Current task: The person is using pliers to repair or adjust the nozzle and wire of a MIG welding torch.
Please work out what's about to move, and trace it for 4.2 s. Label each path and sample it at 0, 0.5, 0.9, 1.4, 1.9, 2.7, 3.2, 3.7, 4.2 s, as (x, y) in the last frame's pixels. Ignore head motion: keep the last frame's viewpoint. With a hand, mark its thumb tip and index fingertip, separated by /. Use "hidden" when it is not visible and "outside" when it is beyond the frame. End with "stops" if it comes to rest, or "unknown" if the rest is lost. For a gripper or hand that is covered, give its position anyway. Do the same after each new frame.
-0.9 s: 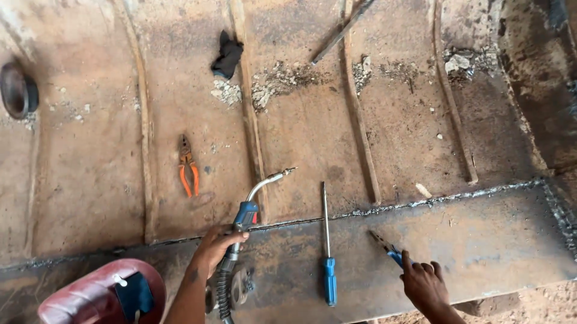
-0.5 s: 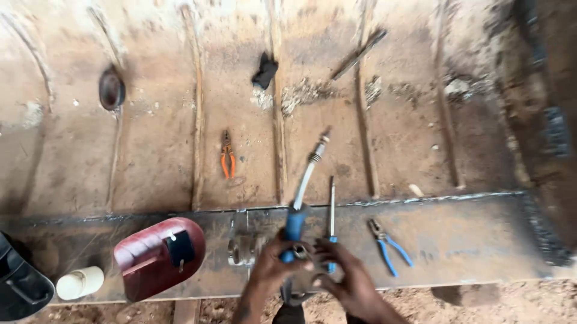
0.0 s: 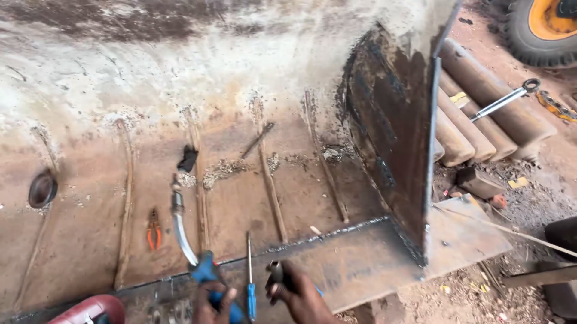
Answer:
MIG welding torch with blue handle: (204, 268) (219, 305) (246, 308) (259, 307) (265, 306) (282, 280) (270, 296) (294, 305) (294, 296)
metal torch nozzle: (277, 273) (337, 247) (371, 200) (323, 188) (304, 234) (308, 199) (285, 204) (322, 196) (317, 185)
left hand: (232, 293)/(217, 287) (248, 307)/(241, 300) (275, 319)/(270, 309) (282, 323)/(280, 309) (289, 320)/(286, 308) (304, 285)/(300, 282) (306, 315)/(307, 296) (328, 319)/(325, 299) (327, 299)/(323, 305)
right hand: (269, 287)/(267, 270) (342, 245)/(331, 239) (376, 198)/(367, 188) (332, 179)/(320, 173) (294, 252)/(293, 236) (305, 207)/(295, 196) (283, 236)/(270, 223) (329, 229)/(283, 225) (317, 214)/(288, 214)

